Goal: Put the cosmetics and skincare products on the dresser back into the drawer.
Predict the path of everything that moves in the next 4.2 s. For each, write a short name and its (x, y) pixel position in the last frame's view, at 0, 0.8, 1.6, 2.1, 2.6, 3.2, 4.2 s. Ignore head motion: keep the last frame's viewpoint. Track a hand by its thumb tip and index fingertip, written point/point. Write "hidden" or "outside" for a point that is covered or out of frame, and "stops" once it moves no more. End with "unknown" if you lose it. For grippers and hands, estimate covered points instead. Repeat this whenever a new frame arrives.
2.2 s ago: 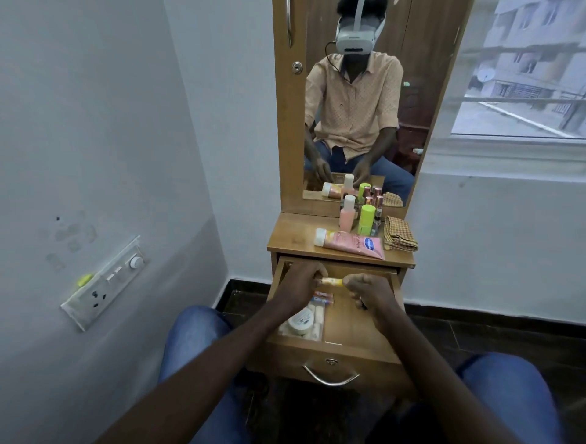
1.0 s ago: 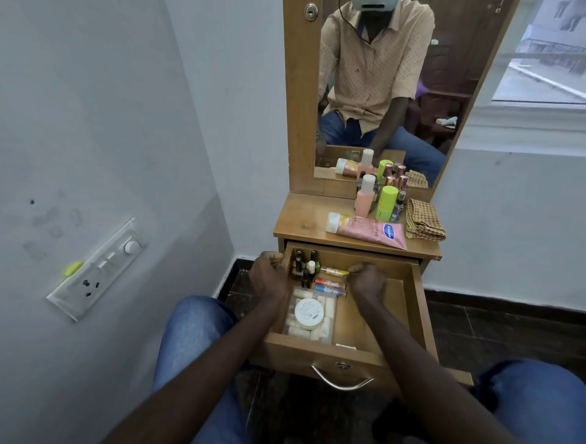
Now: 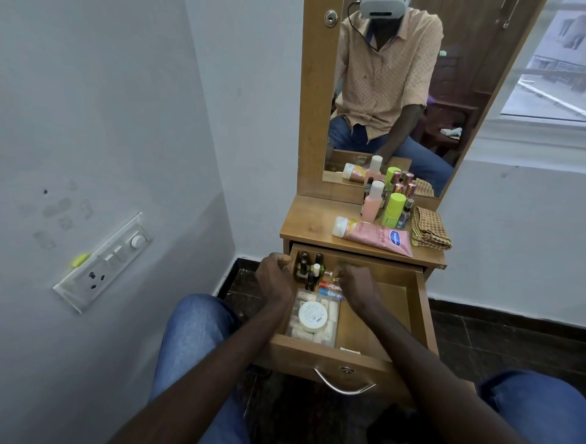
pink bottle with white cap: (373, 202) (373, 202) (373, 202) (374, 201) (366, 201) (333, 193) (334, 191)
left hand: (287, 268)/(288, 259) (287, 267)/(287, 260) (323, 228)/(325, 227) (382, 204)/(373, 186) (369, 206)/(362, 193) (340, 196)/(328, 180) (367, 195)/(369, 187)
right hand: (342, 279)/(335, 276) (352, 280)/(351, 279) (402, 256)/(391, 249) (420, 208)/(409, 207) (415, 202)/(405, 202) (383, 190)/(384, 188) (379, 196)/(379, 192)

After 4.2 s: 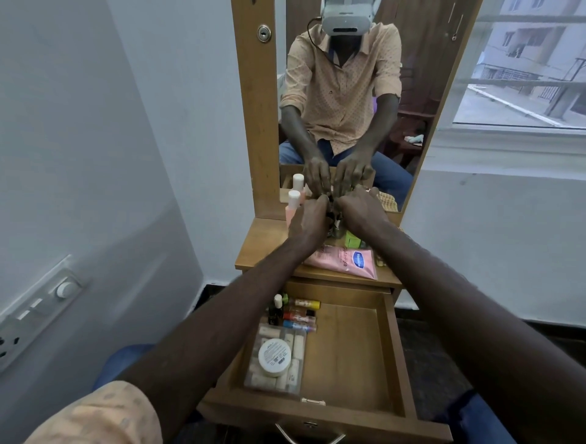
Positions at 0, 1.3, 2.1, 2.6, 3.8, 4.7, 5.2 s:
small dark bottle with black cap: (331, 223) (329, 287) (328, 306) stops
small clear bottle with black cap: (339, 228) (347, 280) (339, 305) stops
small glass vial: hidden hidden (331, 219) (331, 219) hidden (324, 218) (316, 202)
small glass vial: hidden hidden (344, 221) (344, 221) hidden hidden (332, 206)
left hand: (327, 215)/(328, 207) (327, 275)/(327, 267) (322, 301)/(326, 293) (321, 298)/(325, 289) (340, 207)/(335, 206) (324, 216)/(320, 209) (314, 203)/(312, 193)
right hand: (338, 215)/(338, 211) (351, 277)/(353, 262) (339, 306)/(343, 294) (341, 307)/(345, 294) (339, 203)/(341, 204) (338, 208)/(338, 202) (338, 199)/(338, 188)

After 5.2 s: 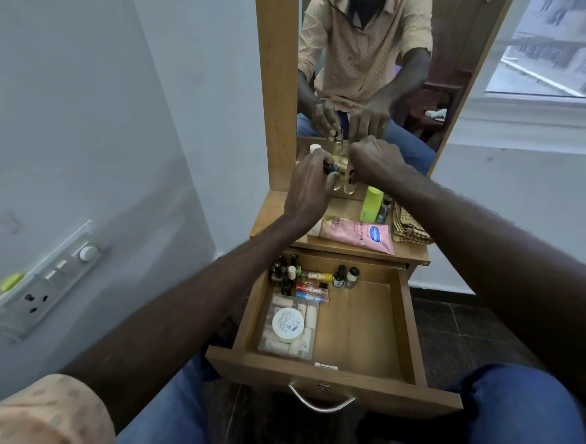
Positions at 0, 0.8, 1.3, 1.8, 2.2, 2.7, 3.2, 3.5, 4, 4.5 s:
small glass vial: (334, 174) (341, 280) (342, 285) (341, 287) (339, 289) (339, 289) hidden hidden hidden hidden
small glass vial: (350, 179) (351, 280) (350, 284) stops
small bluish glass bottle: (384, 211) (384, 211) (384, 211) (384, 211) (384, 211) (387, 209) (345, 291) stops
left hand: (331, 175)/(330, 164) (338, 281)/(342, 269) (339, 286)/(344, 273) (329, 281)/(337, 269) (321, 281)/(324, 272) (309, 279)/(313, 269) (329, 291)/(333, 279) (331, 297)/(338, 291) (336, 294)/(341, 289) (357, 219)/(356, 219)
right hand: (356, 172)/(357, 161) (354, 284)/(360, 281) (348, 287)/(351, 279) (373, 253)/(374, 250) (390, 210)/(393, 192) (394, 204)/(395, 198) (349, 281)/(346, 277) (344, 294)/(341, 290) (343, 293)/(340, 287) (389, 225)/(387, 218)

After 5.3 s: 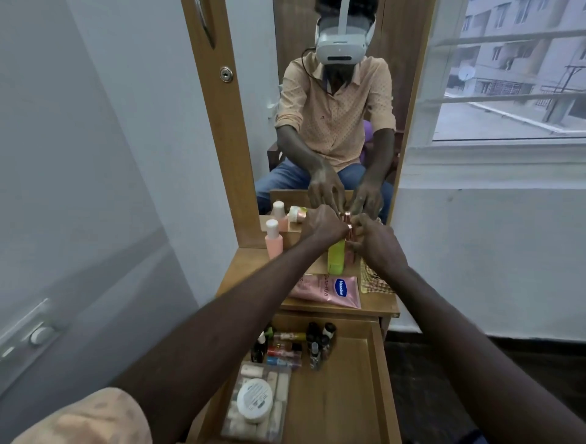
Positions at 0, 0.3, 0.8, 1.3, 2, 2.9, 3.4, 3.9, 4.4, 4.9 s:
clear perfume bottle with copper cap: hidden hidden (343, 234) (330, 230) (340, 388) (325, 395) (325, 395) (324, 396) (329, 388) (356, 372)
pink perfume bottle with copper cap: (351, 243) (353, 243) (352, 241) (380, 236) (366, 387) (359, 378) (362, 393) (360, 404) (355, 379) (372, 373)
left hand: (348, 223)/(338, 227) (352, 221)/(339, 225) (343, 218)/(337, 222) (334, 213)/(323, 202) (349, 377)/(345, 368) (329, 391)/(327, 372) (330, 385)/(329, 372) (330, 388)/(330, 373) (334, 381)/(335, 363) (352, 356)/(342, 334)
right hand: (349, 242)/(351, 222) (349, 246)/(348, 220) (344, 243)/(348, 223) (379, 225)/(388, 202) (359, 364)/(361, 341) (359, 366)/(350, 335) (363, 368)/(360, 359) (368, 408)/(354, 362) (359, 380)/(350, 352) (364, 370)/(365, 359)

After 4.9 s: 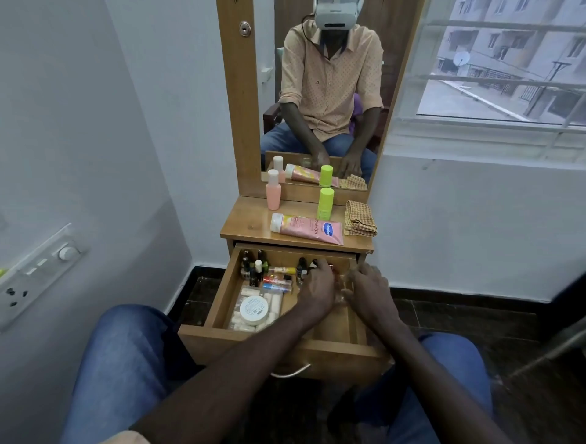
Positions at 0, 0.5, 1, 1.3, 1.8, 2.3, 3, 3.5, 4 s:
pink bottle with white cap: (273, 191) (273, 191) (273, 191) (273, 191) (273, 191) (274, 185) (271, 186) (276, 228) (279, 238)
lime green bottle: (325, 203) (325, 203) (325, 203) (325, 203) (325, 203) (323, 204) (322, 218) (295, 297) (289, 302)
clear perfume bottle with copper cap: (335, 288) (334, 290) (330, 282) (330, 280) (323, 281) stops
pink perfume bottle with copper cap: (348, 287) (344, 288) (341, 286) (339, 286) (335, 280) stops
left hand: (333, 279)/(326, 264) (328, 287)/(322, 270) (330, 295)/(326, 284) (332, 291)/(330, 288) (309, 229)/(309, 223) (285, 198)/(264, 182) (281, 199)/(267, 178) (284, 242)/(272, 218) (287, 253)/(275, 230)
right hand: (341, 289)/(343, 281) (338, 287)/(339, 284) (335, 295)/(340, 276) (334, 295)/(338, 278) (339, 243)/(337, 237) (318, 207)/(328, 194) (319, 225)/(324, 205) (301, 304)/(290, 279) (300, 308)/(286, 285)

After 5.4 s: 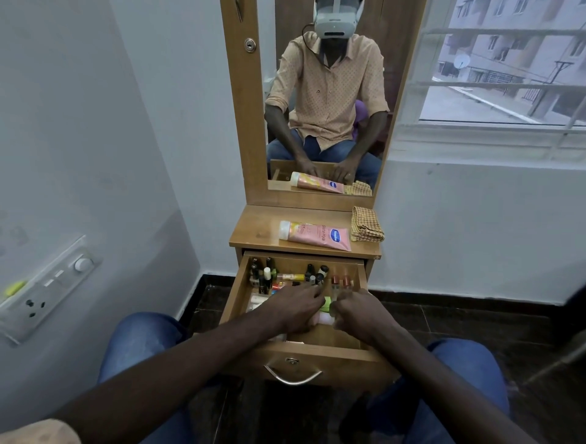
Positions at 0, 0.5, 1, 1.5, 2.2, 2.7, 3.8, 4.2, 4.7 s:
pink Vaseline tube: (315, 234) (315, 234) (315, 234) (315, 234) (314, 234) (313, 236) (313, 325) stops
left hand: (310, 319)/(321, 296) (310, 313)/(313, 304) (315, 317)/(320, 307) (304, 313)/(311, 305) (287, 225)/(283, 214) (287, 241)/(284, 221) (279, 333)/(280, 310) (276, 335)/(277, 320) (276, 328)/(282, 318)
right hand: (333, 316)/(327, 305) (332, 317)/(329, 305) (335, 315)/(333, 305) (334, 313)/(334, 304) (348, 239)/(347, 237) (345, 252)/(344, 244) (358, 330)/(357, 331) (358, 327)/(357, 337) (355, 324)/(356, 335)

